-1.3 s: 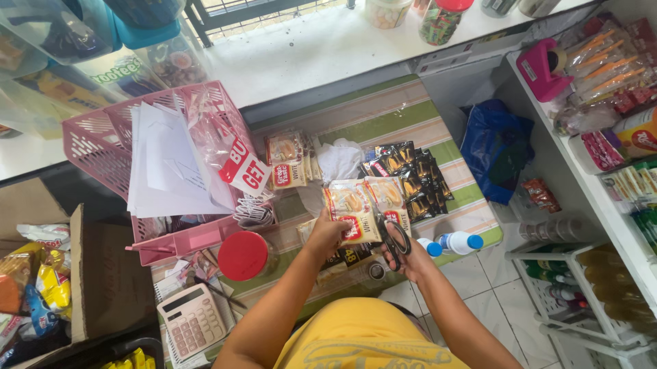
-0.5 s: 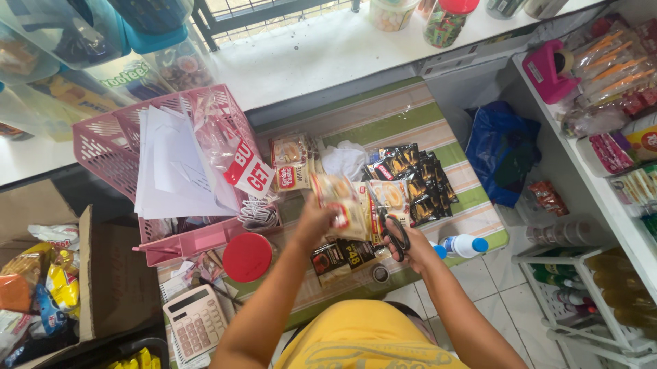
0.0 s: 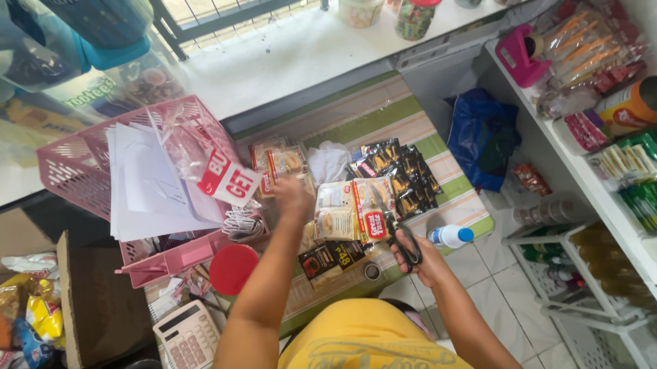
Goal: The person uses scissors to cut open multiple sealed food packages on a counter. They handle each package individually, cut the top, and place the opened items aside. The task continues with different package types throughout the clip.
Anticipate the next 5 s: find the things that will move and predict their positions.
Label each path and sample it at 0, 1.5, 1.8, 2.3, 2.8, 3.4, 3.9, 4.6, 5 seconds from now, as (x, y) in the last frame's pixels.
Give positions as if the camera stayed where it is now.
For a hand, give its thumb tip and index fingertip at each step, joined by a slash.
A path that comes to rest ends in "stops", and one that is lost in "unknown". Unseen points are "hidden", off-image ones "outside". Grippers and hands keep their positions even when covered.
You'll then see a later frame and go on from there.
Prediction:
black-handled scissors: (400, 238) (431, 249) (403, 277) (380, 263) (380, 263) (373, 253) (363, 244) (349, 235) (344, 235)
single Great Taste White sachet: hidden (332, 204) (315, 225) (317, 233) (317, 235) (318, 240) (320, 242) (322, 245) (321, 250)
strip of Great Taste White sachets: (354, 210) (376, 178) (362, 189) (362, 194) (360, 194) (361, 196) (359, 195) (353, 193) (352, 193)
left hand: (302, 190)/(292, 185) (332, 210)/(325, 188) (314, 236)/(311, 216) (315, 244)/(314, 224) (314, 247)/(313, 226) (318, 251)/(314, 231) (320, 255)/(322, 240) (322, 255)/(322, 242) (320, 261)/(320, 240)
right hand: (401, 231)/(395, 249) (437, 242)/(425, 257) (408, 272)/(410, 296) (387, 255)/(387, 281) (381, 258)/(386, 277) (376, 243)/(379, 267) (365, 239)/(374, 260) (346, 224)/(354, 239) (337, 227)/(350, 242)

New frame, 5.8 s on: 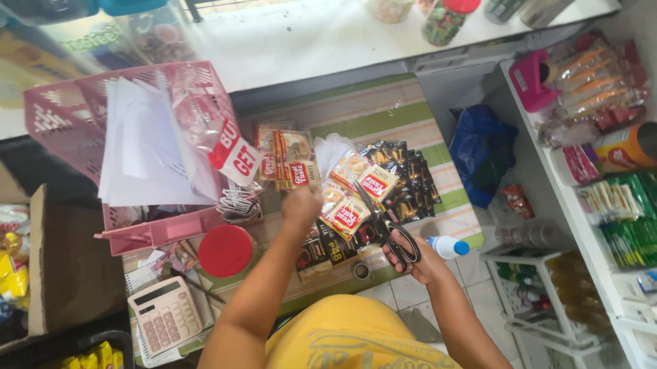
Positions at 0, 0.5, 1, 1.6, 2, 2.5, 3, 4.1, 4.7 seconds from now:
black-handled scissors: (390, 234) (404, 235) (431, 237) (441, 249) (385, 269) (375, 262) (370, 262) (352, 242) (345, 244)
single Great Taste White sachet: hidden hidden hidden (334, 186) (314, 223) (311, 226) (309, 227) (313, 239) (308, 246)
strip of Great Taste White sachets: (355, 193) (354, 190) (380, 170) (378, 162) (363, 188) (363, 193) (362, 196) (366, 203) (365, 204)
left hand: (320, 190)/(308, 196) (340, 210)/(319, 210) (372, 169)/(367, 154) (327, 193)/(327, 183) (315, 224)/(318, 216) (315, 231)/(317, 220) (315, 232)/(314, 220) (319, 241)/(322, 233) (312, 246)/(315, 232)
right hand: (395, 231)/(387, 248) (408, 233)/(400, 250) (437, 234)/(423, 248) (455, 247)/(431, 260) (395, 267)/(393, 291) (380, 256)/(380, 281) (375, 258)/(378, 279) (353, 238)/(355, 254) (341, 237)/(349, 254)

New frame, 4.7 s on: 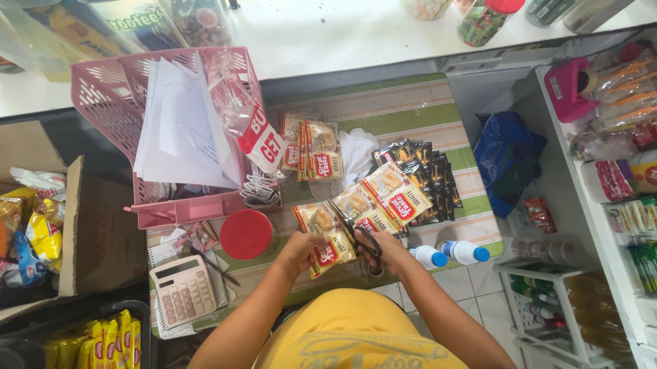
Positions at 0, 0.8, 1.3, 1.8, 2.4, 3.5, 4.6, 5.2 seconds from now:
black-handled scissors: (359, 240) (441, 242) (437, 256) (447, 263) (417, 274) (408, 273) (393, 262) (385, 259)
single Great Taste White sachet: (324, 237) (370, 137) stops
strip of Great Taste White sachets: (384, 202) (378, 204) (388, 195) (374, 193) (349, 190) (354, 200) (354, 214) (353, 224)
left hand: (326, 238)/(331, 225) (364, 225)/(342, 224) (374, 192)/(362, 178) (368, 187)/(372, 155) (326, 187)/(338, 147) (331, 204)/(347, 161) (344, 221)/(360, 184) (347, 227)/(365, 200)
right hand: (357, 232)/(362, 250) (446, 240)/(430, 253) (441, 252)/(427, 266) (459, 264)/(437, 275) (435, 277)/(426, 291) (431, 285)/(400, 281) (405, 278)/(393, 278) (395, 273)/(382, 268)

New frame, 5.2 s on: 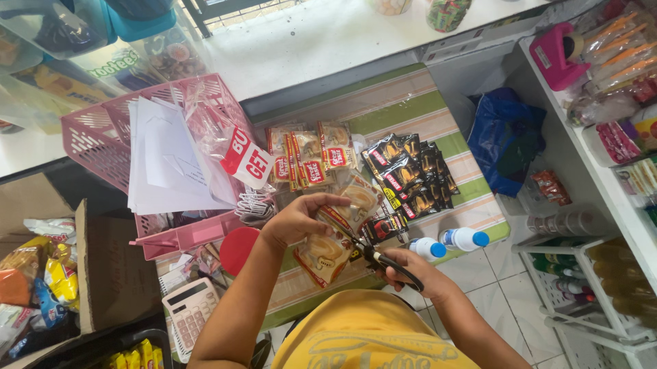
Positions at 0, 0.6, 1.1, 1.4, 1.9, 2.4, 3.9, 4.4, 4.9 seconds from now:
black-handled scissors: (377, 257) (380, 253) (422, 249) (425, 245) (411, 251) (406, 222) (378, 203) (366, 208) (360, 215)
strip of Great Taste White sachets: (339, 228) (345, 228) (325, 169) (334, 166) (338, 156) stops
black and red coffee sachet strip: (361, 234) (361, 234) (361, 234) (361, 234) (363, 229) (352, 239) (331, 239) (326, 242) (322, 248)
left hand: (330, 231)/(347, 202) (337, 227)/(355, 198) (322, 147)/(335, 130) (343, 144)/(351, 130) (353, 234)/(359, 222) (350, 240)/(331, 237) (321, 238)/(318, 239) (321, 240)/(317, 240) (331, 247)/(326, 247)
right hand: (387, 271)/(376, 267) (386, 266)/(379, 267) (429, 251)/(415, 252) (431, 249)/(419, 254) (404, 249)/(403, 255) (406, 228)/(415, 226) (382, 208)/(387, 208) (370, 211)/(374, 213) (364, 216)/(372, 219)

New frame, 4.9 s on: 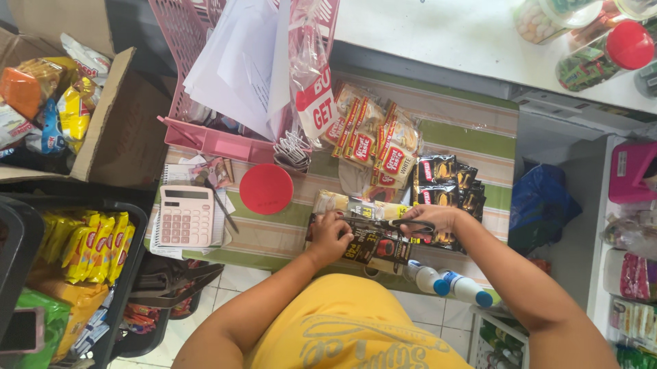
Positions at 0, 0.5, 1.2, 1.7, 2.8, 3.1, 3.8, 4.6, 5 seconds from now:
black-handled scissors: (396, 224) (401, 237) (387, 272) (396, 301) (406, 297) (366, 312) (345, 296) (372, 245) (394, 263)
black and red coffee sachet strip: (365, 244) (362, 244) (368, 254) (375, 243) (359, 209) (369, 223) (384, 231) (304, 209) (306, 205)
black and yellow promo band: (360, 232) (360, 232) (360, 232) (360, 232) (360, 232) (360, 232) (360, 232) (360, 232) (367, 259)
left hand: (351, 237)/(347, 234) (337, 271)/(345, 263) (349, 265)/(358, 236) (346, 247)/(355, 228) (341, 230)/(345, 208) (356, 233)/(353, 214) (378, 238)/(374, 221) (299, 237)/(282, 222) (296, 235)/(286, 211)
right hand: (401, 228)/(406, 235) (392, 245)/(402, 247) (369, 279)/(381, 279) (402, 306)/(383, 307) (403, 302)/(395, 294) (367, 331)/(376, 318) (334, 306)/(349, 305) (359, 258)/(375, 253) (377, 274)/(389, 267)

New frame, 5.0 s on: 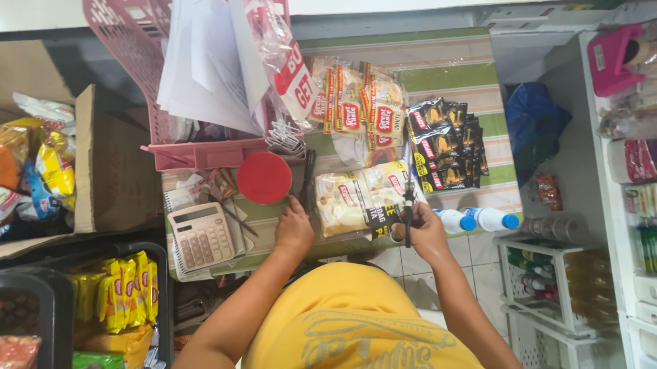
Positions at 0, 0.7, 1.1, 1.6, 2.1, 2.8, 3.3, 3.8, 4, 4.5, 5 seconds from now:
black-handled scissors: (409, 210) (485, 172) (574, 160) (529, 133) (500, 146) (388, 200) (367, 202) (354, 216) (351, 219) (356, 211) (376, 211)
bundle of cream coffee sachets: (361, 200) (371, 180) (369, 162) (383, 162) (362, 193) (358, 200) stops
black and yellow promo band: (381, 216) (421, 207) (477, 185) (446, 165) (437, 168) (365, 138) (354, 113) (376, 132) (378, 133) (402, 69) (398, 77)
left hand: (306, 216)/(289, 197) (329, 205)/(331, 190) (326, 189)/(326, 175) (367, 173)/(385, 144) (354, 201)/(331, 167) (356, 165)/(353, 155) (357, 147)/(353, 141) (353, 165)/(357, 160) (360, 157)/(367, 155) (395, 89)/(396, 89) (370, 120)/(377, 97)
right hand: (395, 226)/(404, 216) (445, 210)/(460, 188) (510, 187)/(531, 166) (468, 169)/(489, 154) (450, 166)/(464, 157) (372, 207)/(380, 203) (365, 217)/(377, 206) (353, 230)/(359, 214) (355, 231)/(358, 213) (360, 228)/(363, 211) (368, 219)/(373, 206)

